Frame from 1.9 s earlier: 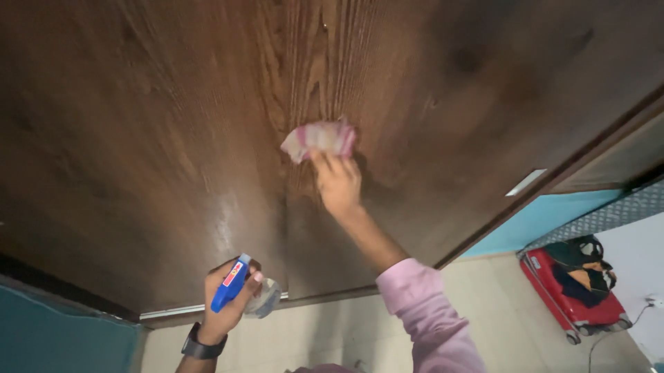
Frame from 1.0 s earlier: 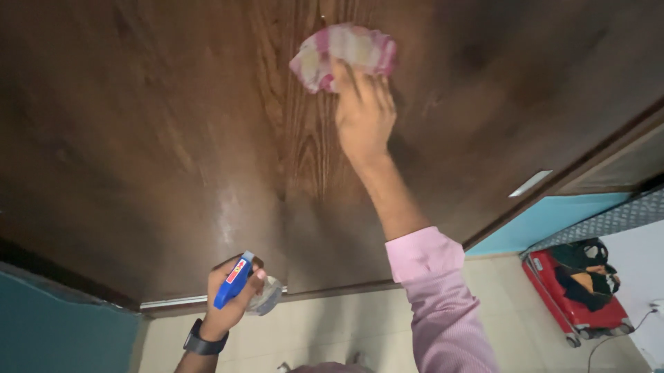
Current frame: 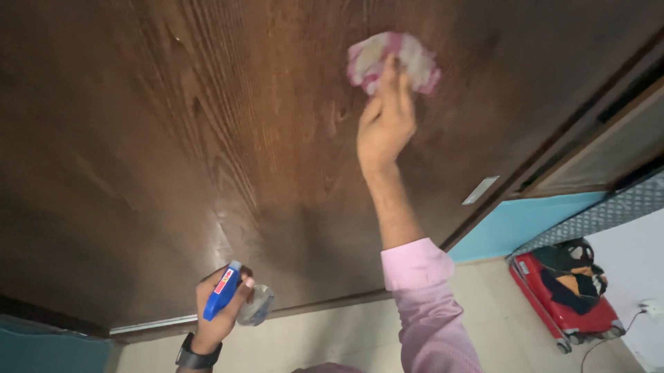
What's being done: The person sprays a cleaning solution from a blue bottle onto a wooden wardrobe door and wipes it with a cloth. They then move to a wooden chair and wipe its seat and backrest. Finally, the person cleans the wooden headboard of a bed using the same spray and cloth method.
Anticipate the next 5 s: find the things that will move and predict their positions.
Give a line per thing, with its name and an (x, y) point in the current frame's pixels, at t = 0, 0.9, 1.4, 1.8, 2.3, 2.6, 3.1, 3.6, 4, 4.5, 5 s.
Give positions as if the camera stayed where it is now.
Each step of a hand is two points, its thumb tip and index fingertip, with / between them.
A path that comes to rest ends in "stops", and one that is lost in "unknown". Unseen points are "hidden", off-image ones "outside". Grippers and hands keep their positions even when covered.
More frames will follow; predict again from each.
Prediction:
spray bottle with blue trigger head: (237, 296) (320, 279) (349, 268) (350, 263) (353, 262) (355, 263) (339, 265) (324, 271) (297, 292) (257, 311) (216, 326)
pink and white striped cloth: (393, 63) (547, 61) (468, 88) (552, 63) (604, 71) (549, 78) (631, 59) (553, 31) (470, 40) (382, 57) (279, 98)
left hand: (251, 281)/(248, 282) (332, 265)/(328, 265) (361, 256)/(357, 257) (361, 250)/(356, 253) (365, 249)/(360, 251) (367, 249)/(362, 251) (351, 252)/(346, 253) (336, 257)/(332, 257) (308, 275)/(305, 278) (269, 292)/(267, 295) (228, 305)/(227, 306)
right hand: (384, 90)/(392, 59) (531, 77)/(557, 50) (459, 110)/(463, 91) (540, 88)/(550, 64) (586, 78)/(611, 64) (533, 99)/(553, 74) (611, 65)/(642, 46) (535, 56)/(558, 29) (458, 70)/(468, 33) (373, 84)/(373, 56) (286, 128)/(271, 110)

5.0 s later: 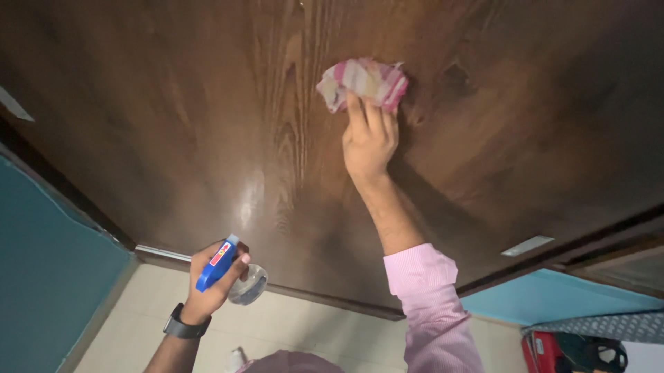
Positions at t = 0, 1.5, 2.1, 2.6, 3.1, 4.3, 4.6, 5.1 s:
spray bottle with blue trigger head: (231, 273) (142, 303) outside outside outside outside hidden hidden
pink and white striped cloth: (362, 85) (239, 185) (169, 231) (87, 366) outside outside hidden hidden
left hand: (248, 258)/(246, 260) (160, 283)/(160, 283) outside outside outside unknown
right hand: (357, 115)/(351, 93) (238, 192)/(239, 166) (183, 242)/(171, 224) (112, 366)/(73, 358) outside outside unknown

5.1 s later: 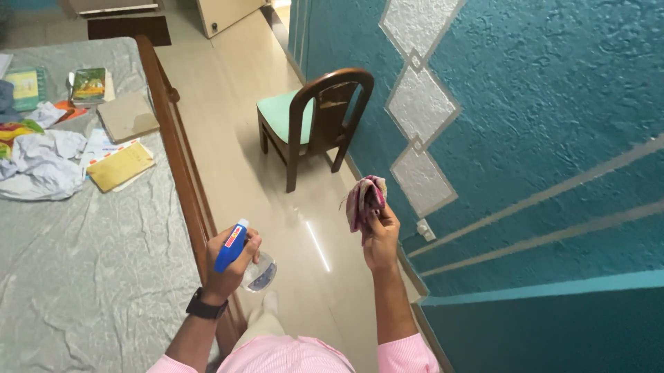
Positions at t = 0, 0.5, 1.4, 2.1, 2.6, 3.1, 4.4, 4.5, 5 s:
spray bottle with blue trigger head: (244, 256) (218, 176) (198, 113) (218, 35) outside outside outside outside outside
pink and white striped cloth: (365, 202) (338, 146) (307, 95) (316, 34) (301, 17) (316, 24) (299, 12) (296, 12) (285, 10)
left hand: (257, 239)/(256, 244) (232, 162)/(231, 168) (210, 101)/(210, 107) (229, 26)/(227, 32) outside outside outside outside outside
right hand: (370, 210)/(370, 193) (342, 152)/(343, 139) (311, 98)/(310, 91) (316, 34)/(317, 31) (301, 17)/(306, 15) (314, 24)/(323, 22) (297, 9)/(308, 15) (293, 9)/(305, 15) (282, 7)/(294, 13)

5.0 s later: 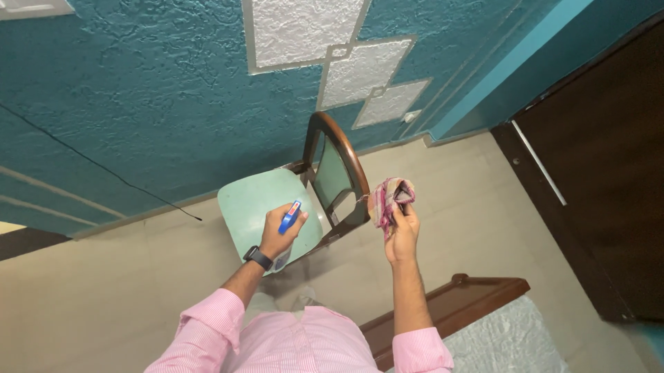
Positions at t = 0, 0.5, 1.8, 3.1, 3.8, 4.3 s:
spray bottle with blue trigger head: (285, 231) (250, 245) (254, 187) (236, 142) (237, 141) (253, 146)
pink and white striped cloth: (391, 201) (364, 212) (362, 192) (350, 143) (342, 129) (355, 150)
left hand: (306, 214)/(300, 221) (272, 233)/(265, 239) (277, 180)/(269, 184) (256, 137)/(252, 142) (258, 136)/(252, 141) (273, 142)/(268, 146)
right hand: (395, 205)/(394, 189) (366, 216)/(370, 200) (364, 193)/(371, 182) (348, 149)/(354, 137) (339, 143)/(341, 126) (347, 165)/(354, 147)

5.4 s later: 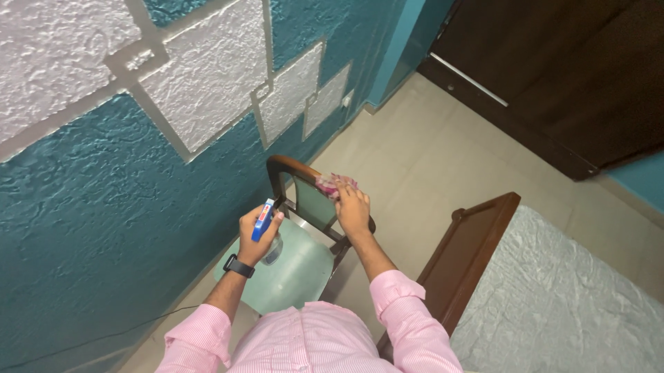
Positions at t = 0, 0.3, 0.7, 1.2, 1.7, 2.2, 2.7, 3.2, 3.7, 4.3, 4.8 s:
spray bottle with blue trigger head: (266, 232) (259, 234) (239, 240) (226, 240) (229, 232) (207, 235) (203, 227) (202, 223) (193, 230) (195, 228) (207, 223)
pink and white striped cloth: (335, 186) (340, 194) (326, 188) (299, 171) (330, 189) (290, 165) (285, 164) (293, 167) (272, 157) (270, 159) (295, 169)
left hand: (280, 214)/(278, 220) (274, 215)/(271, 222) (251, 220)/(250, 227) (238, 218)/(237, 225) (242, 212)/(241, 219) (217, 214)/(217, 221) (213, 207)/(213, 213) (212, 202)/(212, 208) (201, 209)/(202, 216) (204, 205)/(204, 212) (217, 202)/(217, 210)
right hand: (336, 201)/(337, 180) (343, 208)/(349, 187) (332, 198)/(333, 179) (307, 177)/(306, 163) (337, 200)/(335, 180) (298, 170)/(297, 158) (295, 168)/(291, 155) (303, 172)/(300, 159) (277, 159)/(274, 149) (278, 159)/(274, 148) (306, 175)/(302, 160)

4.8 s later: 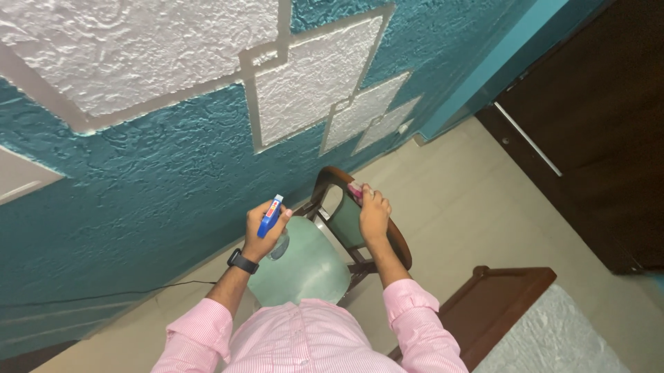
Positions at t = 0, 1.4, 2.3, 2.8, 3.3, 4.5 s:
spray bottle with blue trigger head: (274, 227) (308, 245) (327, 250) (330, 249) (332, 256) outside
pink and white striped cloth: (357, 192) (380, 212) (405, 240) (414, 259) (414, 288) outside
left hand: (289, 210)/(286, 217) (326, 232)/(321, 235) (345, 237)/(339, 241) (348, 237)/(342, 240) (352, 249)/(345, 250) outside
right hand: (366, 201)/(366, 186) (385, 222)/(389, 207) (398, 248)/(416, 238) (406, 265)/(420, 256) (410, 286)/(413, 279) outside/(519, 371)

